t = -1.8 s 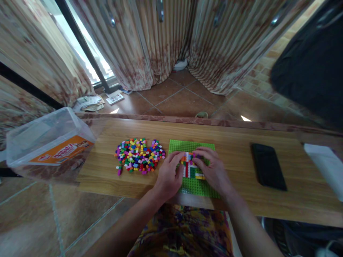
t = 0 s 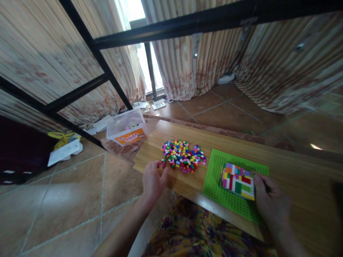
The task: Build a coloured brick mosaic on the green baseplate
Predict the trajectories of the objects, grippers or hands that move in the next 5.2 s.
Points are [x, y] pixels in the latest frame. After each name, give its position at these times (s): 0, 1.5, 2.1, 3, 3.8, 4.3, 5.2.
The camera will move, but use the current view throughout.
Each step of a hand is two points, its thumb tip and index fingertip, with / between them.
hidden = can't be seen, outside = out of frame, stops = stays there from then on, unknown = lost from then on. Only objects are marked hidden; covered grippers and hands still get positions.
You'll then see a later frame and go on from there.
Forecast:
magenta brick stack: [163, 165] [230, 182] [216, 182] [216, 179] stops
left hand: [167, 170]/[165, 166] [230, 186]/[233, 187] [215, 184]/[217, 184] [214, 182]/[216, 182] [214, 182]/[215, 181] [211, 180]/[214, 177] [211, 183]/[212, 182]
right hand: [256, 178]/[251, 176] [238, 189]/[233, 181] [268, 184]/[261, 176] [247, 169]/[241, 166] [246, 168]/[239, 166] [233, 182]/[226, 175] [221, 180]/[215, 179]

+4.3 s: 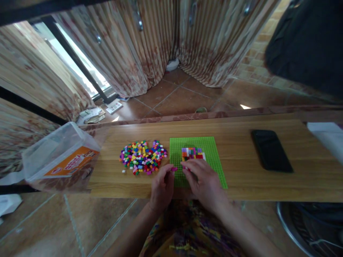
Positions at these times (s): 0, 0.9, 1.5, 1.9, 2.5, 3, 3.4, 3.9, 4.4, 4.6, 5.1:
magenta brick stack: [174, 170] [174, 170] [174, 171] [174, 171] [175, 171] [175, 170] [173, 170] [173, 171] [174, 172] [195, 155] [202, 152]
right hand: [187, 168]/[180, 164] [178, 170]/[175, 171] [208, 150]/[205, 148] [201, 149]/[198, 147] [199, 150]/[196, 148] [200, 150]/[195, 147] [192, 164]/[185, 162] [176, 173]/[169, 171] [178, 171]/[175, 171] [197, 160]/[194, 157] [204, 152]/[202, 151]

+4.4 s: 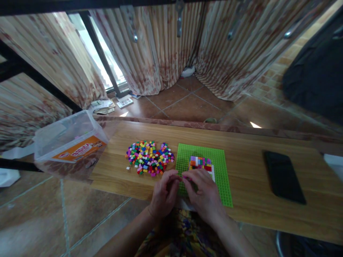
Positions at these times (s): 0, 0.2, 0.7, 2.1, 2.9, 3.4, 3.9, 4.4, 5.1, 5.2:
magenta brick stack: [181, 179] [206, 166] [212, 163] [205, 159] hidden hidden hidden hidden hidden hidden
small pink brick: hidden hidden hidden hidden hidden hidden [195, 174] [203, 173] [208, 161] [209, 161]
left hand: [177, 183]/[178, 174] [178, 181]/[180, 177] [178, 180]/[181, 179] [178, 180]/[182, 178] [169, 163]/[174, 160] [176, 162]/[178, 162] [197, 173]/[194, 172] [202, 175]/[203, 178] [182, 178]/[185, 176] [182, 178]/[186, 177]
right hand: [185, 178]/[181, 178] [208, 171]/[204, 167] [214, 164]/[211, 163] [206, 158]/[204, 156] [214, 159]/[207, 157] [219, 159]/[211, 157] [199, 179]/[195, 174] [210, 177]/[206, 172] [210, 162]/[210, 164] [210, 162]/[210, 164]

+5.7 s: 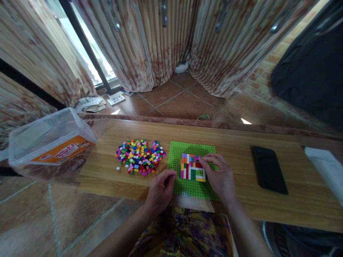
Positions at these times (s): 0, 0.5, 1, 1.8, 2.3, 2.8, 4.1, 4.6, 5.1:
small magenta brick: hidden hidden hidden hidden [189, 178] [211, 158] [201, 155] stops
left hand: [174, 177]/[178, 177] [174, 177]/[178, 177] [172, 174]/[176, 173] [173, 165]/[175, 167] [191, 177]/[188, 180] [173, 173]/[173, 176] [173, 175]/[174, 177] [174, 175]/[175, 177] [165, 161]/[167, 160]
right hand: [202, 160]/[201, 161] [200, 155]/[198, 156] [198, 156]/[196, 158] [208, 166]/[203, 160] [195, 181]/[189, 178] [213, 162]/[208, 159] [201, 157]/[199, 155] [201, 158]/[197, 156] [206, 158]/[202, 152]

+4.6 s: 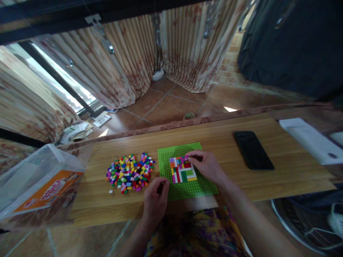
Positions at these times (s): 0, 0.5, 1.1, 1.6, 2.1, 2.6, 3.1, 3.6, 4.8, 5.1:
small purple brick: hidden hidden [153, 161] [176, 183] [183, 183] [188, 176] [194, 155] [189, 156] hidden hidden
small white brick: hidden hidden hidden hidden [180, 184] [180, 179] [163, 186] [164, 188] [188, 164] hidden
left hand: [167, 183]/[169, 185] [154, 172]/[157, 170] [152, 163]/[156, 163] [177, 186]/[177, 185] [181, 188]/[184, 184] [179, 184]/[182, 183] [163, 188]/[164, 186] [164, 189]/[165, 186] [186, 165]/[190, 165] [190, 160]/[193, 161]
right hand: [188, 159]/[184, 157] [193, 158]/[189, 153] [195, 156]/[191, 154] [182, 188]/[173, 183] [185, 184]/[176, 179] [191, 178]/[185, 173] [195, 158]/[192, 157] [190, 158]/[189, 156] [201, 156]/[198, 151] [200, 156]/[198, 152]

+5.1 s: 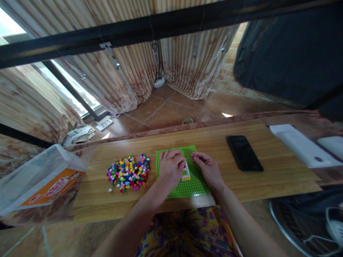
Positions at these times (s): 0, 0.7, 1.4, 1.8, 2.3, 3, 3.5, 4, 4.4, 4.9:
small dark green brick: hidden hidden hidden hidden hidden hidden hidden [150, 165] [154, 163] [169, 166]
left hand: [184, 161]/[187, 162] [182, 161]/[184, 156] [182, 162]/[185, 152] [184, 157]/[185, 152] [183, 157]/[185, 152] [146, 167]/[146, 166] [147, 167]/[147, 165] [146, 166]/[148, 166] [153, 165]/[156, 164] [169, 168]/[170, 169]
right hand: [193, 157]/[192, 154] [187, 158]/[186, 156] [186, 154]/[183, 158] [187, 155]/[183, 158] [186, 157]/[184, 159] [188, 159]/[187, 160] stops

